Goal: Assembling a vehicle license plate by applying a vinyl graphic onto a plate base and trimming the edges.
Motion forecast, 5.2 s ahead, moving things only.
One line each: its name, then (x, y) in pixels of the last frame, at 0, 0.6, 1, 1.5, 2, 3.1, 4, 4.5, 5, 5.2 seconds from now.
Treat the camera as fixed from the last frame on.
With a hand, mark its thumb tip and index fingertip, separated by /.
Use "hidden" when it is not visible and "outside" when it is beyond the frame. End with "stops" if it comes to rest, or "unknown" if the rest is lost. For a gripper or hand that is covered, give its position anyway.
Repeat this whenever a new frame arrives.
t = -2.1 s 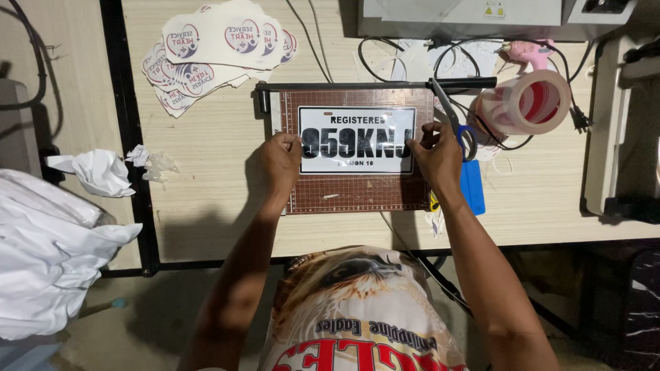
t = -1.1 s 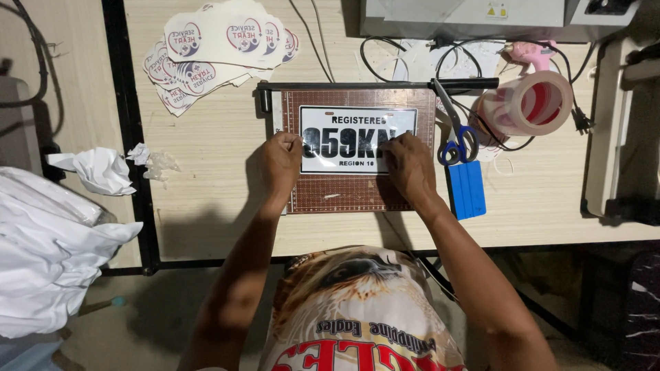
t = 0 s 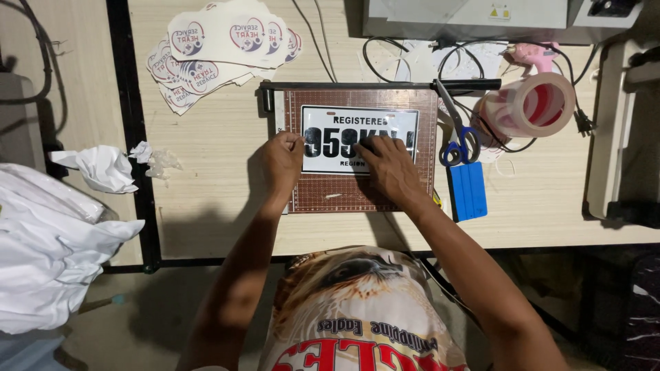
blue plastic squeegee: (469, 192) (469, 192) (469, 192) (467, 187) (488, 194) (365, 136) (333, 134) (323, 120) (327, 134) (343, 136)
left hand: (301, 139)/(302, 140) (301, 139)/(301, 141) (302, 141)/(301, 143) (304, 142)/(302, 144) (306, 145)/(301, 146) (308, 154)/(297, 144) (311, 168)/(302, 157) (310, 168)/(287, 144) (310, 169)/(289, 144) (312, 168)/(296, 144)
right hand: (363, 178)/(357, 145) (327, 170)/(317, 139) (325, 177)/(320, 145) (464, 188)/(496, 175) (478, 199)/(495, 193) (379, 140)/(367, 115) (336, 153)/(330, 113) (327, 138)/(322, 108) (334, 146)/(332, 110) (343, 153)/(339, 121)

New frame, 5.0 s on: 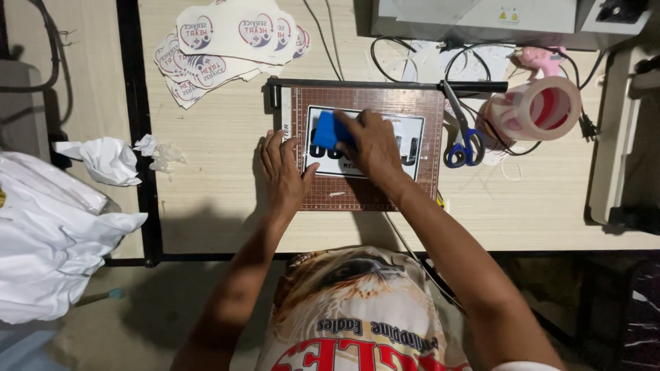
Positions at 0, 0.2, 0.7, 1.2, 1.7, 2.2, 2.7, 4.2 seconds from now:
white license plate with black lettering: (363, 145) (363, 145) (363, 145) (363, 145) (363, 145) (363, 145) (370, 149) (379, 153)
blue plastic squeegee: (336, 131) (352, 133) (366, 149) (376, 149) (367, 153) (361, 153) (430, 179) (422, 182)
left hand: (317, 166)/(297, 140) (319, 165)/(303, 140) (318, 166)/(323, 144) (315, 165)/(321, 145) (318, 166)/(323, 144) (318, 166)/(323, 145) (331, 181)/(330, 156) (351, 190)/(339, 150)
right hand: (341, 143)/(341, 107) (350, 150)/(347, 118) (368, 160)/(368, 127) (379, 164)/(372, 135) (373, 168)/(364, 138) (364, 165)/(360, 137) (425, 177)/(443, 175) (423, 171)/(437, 163)

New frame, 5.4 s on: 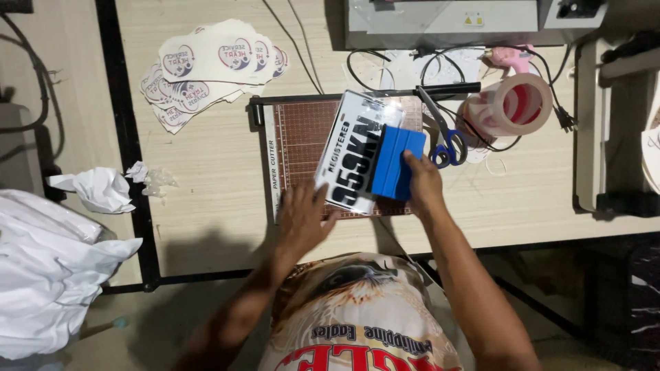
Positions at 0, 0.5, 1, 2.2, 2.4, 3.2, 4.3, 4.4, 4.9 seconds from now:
blue plastic squeegee: (398, 163) (389, 128) (358, 118) (345, 125) (357, 114) (356, 120) (366, 119) (358, 135) (365, 161)
left hand: (337, 212)/(322, 184) (367, 237)/(377, 213) (330, 183)/(326, 158) (328, 181)/(326, 157) stops
right hand: (407, 152)/(399, 150) (393, 118)/(397, 120) (358, 124)/(368, 99) (349, 136)/(353, 110) (358, 122)/(369, 94) (357, 131)/(364, 105) (367, 128)/(378, 101) (362, 145)/(367, 121) (370, 171)/(375, 147)

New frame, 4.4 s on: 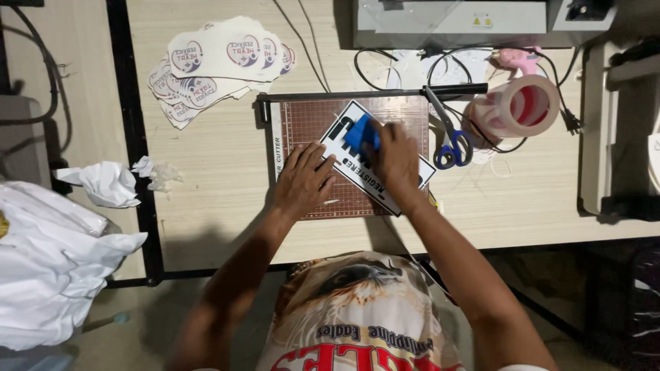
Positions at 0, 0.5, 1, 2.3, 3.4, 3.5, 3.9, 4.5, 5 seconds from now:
white license plate with black lettering: (376, 158) (376, 158) (374, 157) (373, 158) (375, 155) (373, 156) (375, 156) (363, 153) (358, 150)
blue plastic squeegee: (363, 135) (369, 161) (370, 163) (404, 143) (422, 162) (403, 176) (420, 184) (456, 174) (439, 139)
left hand: (333, 179)/(330, 156) (333, 177)/(332, 155) (355, 175)/(335, 149) (356, 178)/(342, 141) (356, 177)/(342, 139) (356, 176)/(342, 139) (357, 177)/(342, 138) (347, 188)/(326, 156) (339, 181)/(326, 146)
right hand: (367, 145)/(373, 120) (374, 171)/(380, 147) (373, 174)/(380, 149) (401, 153)/(423, 127) (419, 171)/(436, 145) (402, 188)/(412, 161) (420, 195)/(428, 168) (443, 173)/(481, 150) (429, 147)/(463, 116)

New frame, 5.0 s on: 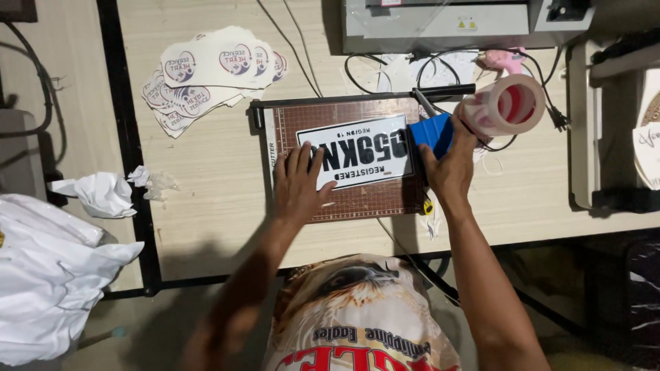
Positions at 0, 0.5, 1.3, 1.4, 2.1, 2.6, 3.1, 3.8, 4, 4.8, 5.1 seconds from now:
blue plastic squeegee: (433, 139) (419, 122) (374, 134) (413, 123) (390, 152) (372, 165) (379, 169) (368, 162) (360, 158) (361, 161) (364, 165)
right hand: (424, 148)/(456, 116) (418, 132)/(441, 98) (381, 130)/(378, 123) (406, 135)/(422, 102) (388, 164)/(402, 132) (373, 179)/(378, 148) (382, 178)/(388, 150) (377, 168)/(372, 140) (368, 166)/(356, 139) (364, 163)/(346, 143) (365, 172)/(350, 148)

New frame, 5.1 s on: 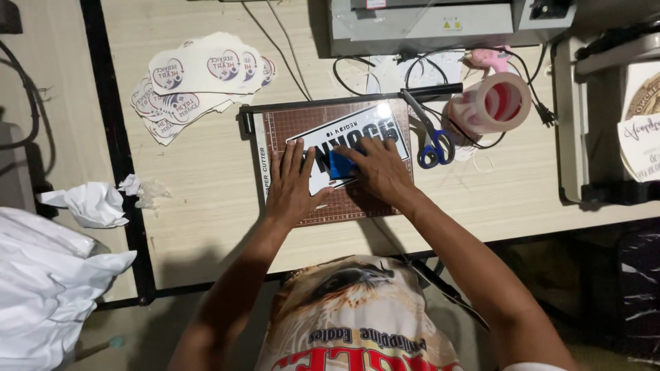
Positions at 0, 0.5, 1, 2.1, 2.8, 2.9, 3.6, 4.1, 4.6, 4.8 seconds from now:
white license plate with black lettering: (348, 148) (348, 150) (351, 150) (371, 148) (360, 186) (360, 184) (351, 183) (349, 185) (349, 174) (348, 165)
blue plastic squeegee: (345, 163) (363, 164) (461, 164) (419, 181) stops
left hand: (332, 191)/(312, 148) (334, 191)/(312, 148) (336, 191)/(313, 147) (345, 193)/(326, 154) (325, 154)/(343, 151) (325, 155)/(342, 159) (311, 153)/(314, 183) (303, 151)/(319, 167) (302, 161)/(320, 178) (310, 167)/(330, 176)
right hand: (354, 173)/(338, 149) (369, 174)/(358, 148) (450, 160)/(481, 141) (418, 150)/(423, 146) (375, 121)/(372, 104) (373, 116)/(369, 106) (352, 135)/(353, 128) (351, 154)/(353, 149) (353, 157)/(358, 156) (350, 145)/(357, 139)

